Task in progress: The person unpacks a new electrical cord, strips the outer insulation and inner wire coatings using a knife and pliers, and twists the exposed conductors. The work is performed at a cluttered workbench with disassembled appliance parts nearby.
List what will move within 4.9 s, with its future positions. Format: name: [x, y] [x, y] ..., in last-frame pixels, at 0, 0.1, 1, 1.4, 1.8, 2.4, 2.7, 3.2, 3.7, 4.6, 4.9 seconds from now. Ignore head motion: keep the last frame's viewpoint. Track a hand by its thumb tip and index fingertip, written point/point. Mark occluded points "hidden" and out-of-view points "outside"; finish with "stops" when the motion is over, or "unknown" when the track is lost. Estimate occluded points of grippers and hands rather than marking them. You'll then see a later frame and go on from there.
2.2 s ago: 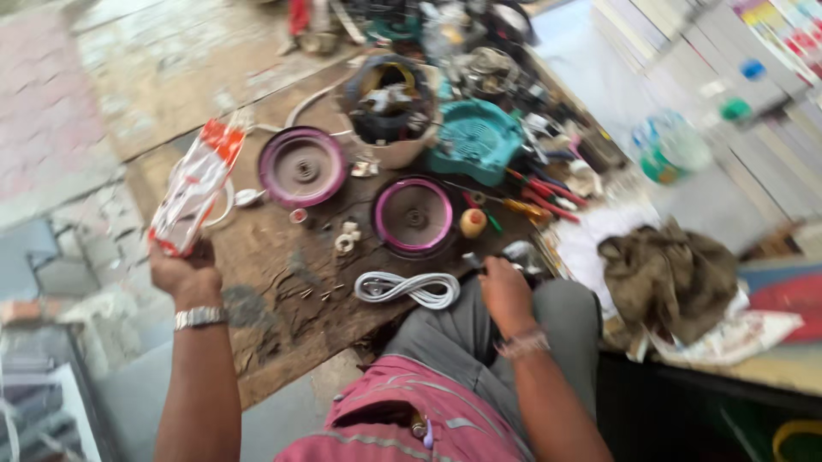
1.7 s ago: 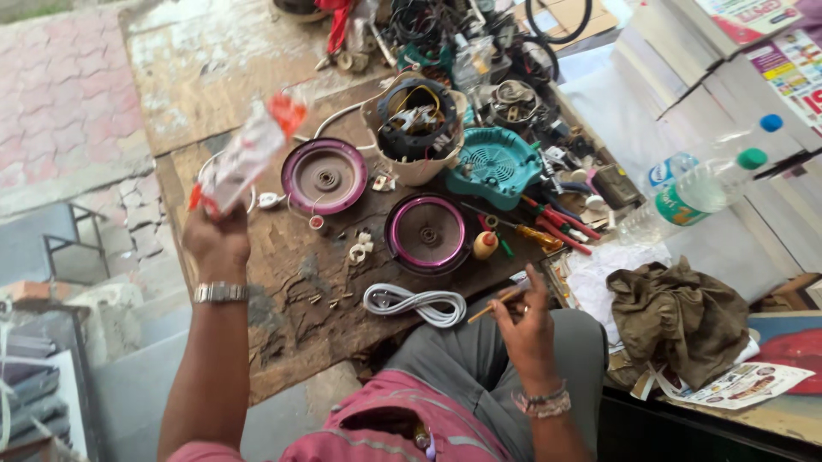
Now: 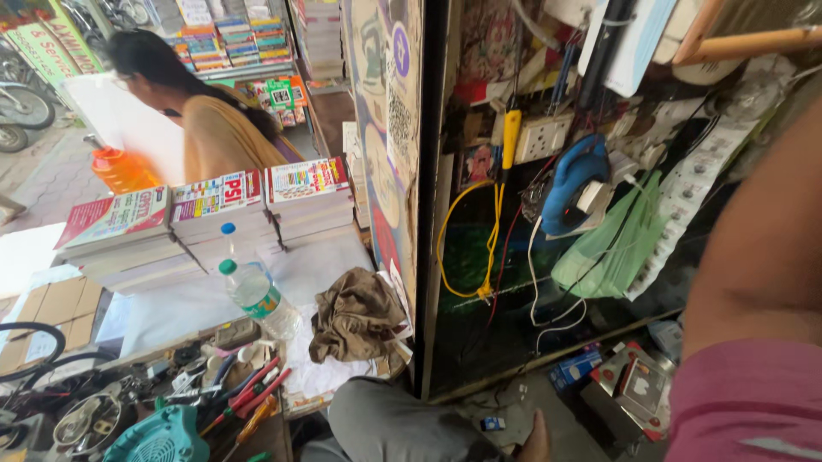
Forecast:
right hand: [497, 385]/[505, 370] [499, 391]/[507, 375] [489, 386]/[492, 367] [424, 357]/[421, 338] [309, 402]/[291, 390] [289, 443]/[274, 439] outside outside/[252, 461] outside outside outside

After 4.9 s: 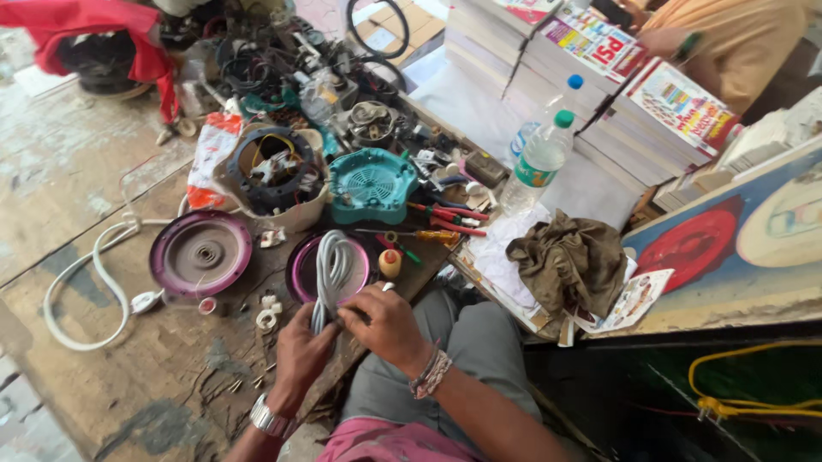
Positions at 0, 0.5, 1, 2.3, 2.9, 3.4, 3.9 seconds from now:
grey power cord with plug: [330, 278] [337, 269] [312, 271] [319, 210] [342, 221] [306, 212] [336, 232]
left hand: [338, 321]/[329, 309] [345, 313]/[340, 300] [325, 317]/[318, 308] [333, 258]/[312, 231] [340, 266]/[326, 226] [324, 263]/[303, 228] [343, 270]/[326, 238]
right hand: [344, 311]/[349, 306] [349, 298]/[351, 286] [326, 304]/[323, 291] [338, 245]/[334, 229] [362, 245]/[352, 248] [360, 241]/[360, 244] [352, 257]/[347, 244]

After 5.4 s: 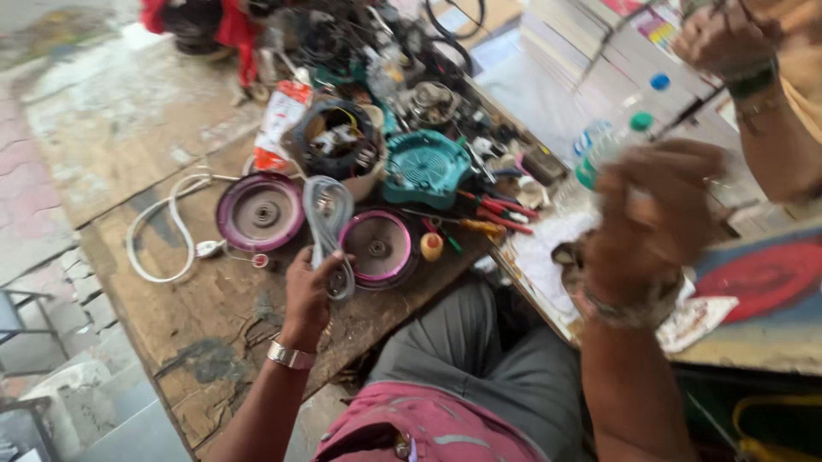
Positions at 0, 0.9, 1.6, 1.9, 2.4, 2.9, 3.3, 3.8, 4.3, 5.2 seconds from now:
grey power cord with plug: [330, 234] [327, 233] [396, 219] [403, 233] [333, 280] [312, 304] [287, 316] [337, 285] [366, 280] [244, 273]
left hand: [339, 253]/[336, 247] [324, 248]/[336, 238] [376, 245]/[392, 236] [360, 241]/[372, 233] [112, 245]/[151, 235] [48, 239]/[66, 245] outside [295, 278]/[304, 279] [374, 306]/[363, 282] outside
right hand: [612, 173]/[620, 173] [527, 225]/[543, 200] [396, 268]/[399, 249] [418, 263]/[421, 254] [488, 318]/[483, 306] [591, 323]/[582, 315] [511, 315]/[506, 303] [400, 316]/[411, 301] [411, 360]/[406, 355] [486, 374]/[472, 371]

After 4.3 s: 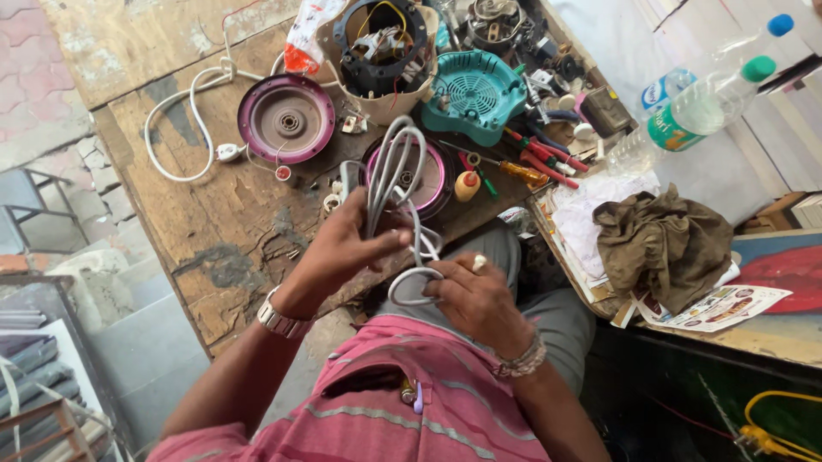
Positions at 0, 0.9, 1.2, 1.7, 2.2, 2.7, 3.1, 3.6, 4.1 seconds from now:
grey power cord with plug: [398, 205] [268, 177] [261, 181] [245, 197] [234, 180] [243, 182] [237, 185] stops
left hand: [404, 234]/[394, 208] outside outside [147, 74]/[132, 72] [387, 262]/[381, 240] [385, 235]/[379, 245] [387, 226]/[387, 235] [388, 216]/[392, 227] [389, 211]/[391, 221]
right hand: [433, 296]/[430, 290] [513, 322]/[499, 317] [571, 319]/[561, 308] [431, 278]/[423, 276] [408, 248]/[398, 243] [498, 127]/[494, 163] [491, 125]/[506, 124] [508, 156]/[477, 143] [450, 201]/[463, 187]

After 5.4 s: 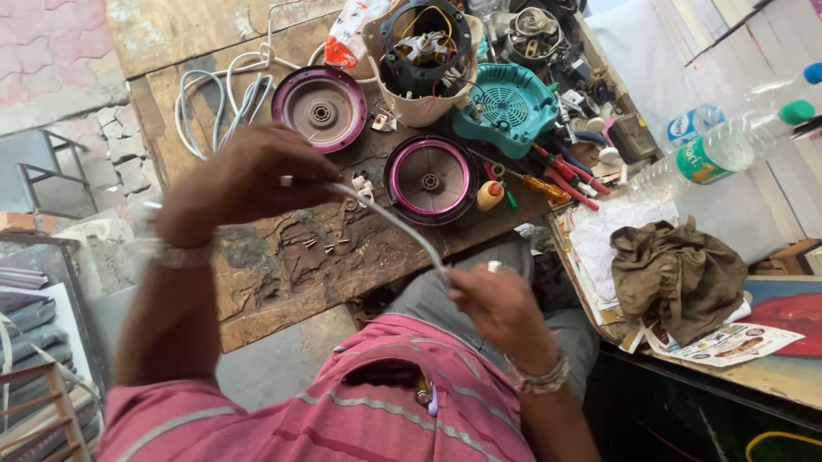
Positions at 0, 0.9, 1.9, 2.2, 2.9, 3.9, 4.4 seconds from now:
grey power cord with plug: [327, 186] [259, 180] [269, 174] stops
small yellowish bottle with red cap: [489, 195] [489, 195] [507, 194] [632, 203] [625, 204] stops
red utility knife: [489, 172] [489, 172] [489, 172] [489, 172] [494, 170] [457, 189] [489, 201]
left hand: [338, 199]/[340, 189] [398, 251]/[406, 231] [417, 260]/[418, 252] [415, 260]/[417, 246] [416, 250]/[419, 239] [415, 248]/[418, 232] [413, 251]/[415, 242]
right hand: [457, 288]/[457, 270] [437, 254]/[433, 251] [493, 203]/[519, 188] [603, 204]/[633, 208] [491, 194]/[495, 181] [461, 198]/[456, 198] [493, 216]/[491, 198]

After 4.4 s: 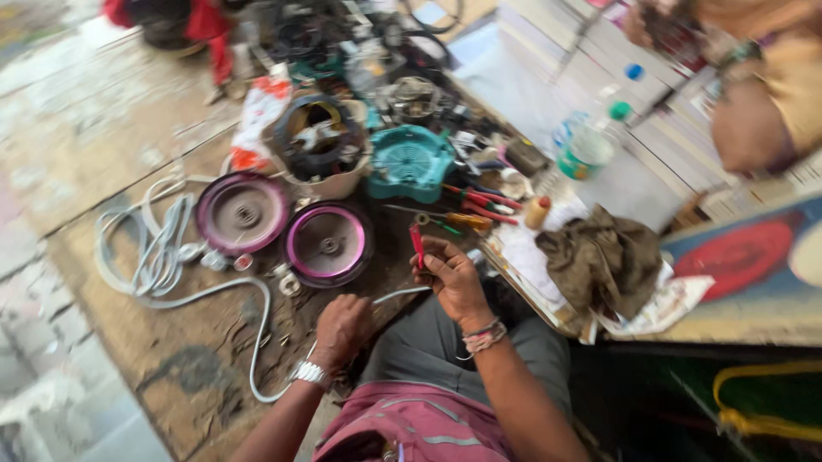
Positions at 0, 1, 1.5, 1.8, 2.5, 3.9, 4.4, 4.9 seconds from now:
red utility knife: [417, 248] [352, 298] [354, 302] [389, 306] [433, 275] [408, 265] [433, 259] [403, 254]
dark lid with bright magenta ring: [327, 244] [327, 244] [327, 244] [327, 244] [327, 244] [295, 236] stops
left hand: [369, 314]/[368, 305] [362, 263]/[362, 260] [381, 249]/[379, 244] [395, 241]/[392, 236] [369, 278]/[370, 275] [295, 262]/[303, 266] [366, 255]/[361, 252] [371, 244]/[370, 235]
right hand: [426, 259]/[421, 244] [381, 295]/[372, 285] [363, 306]/[361, 300] [396, 309]/[397, 302] [434, 274]/[432, 275] [403, 278]/[406, 275] [423, 272]/[427, 270] [412, 267]/[412, 243]

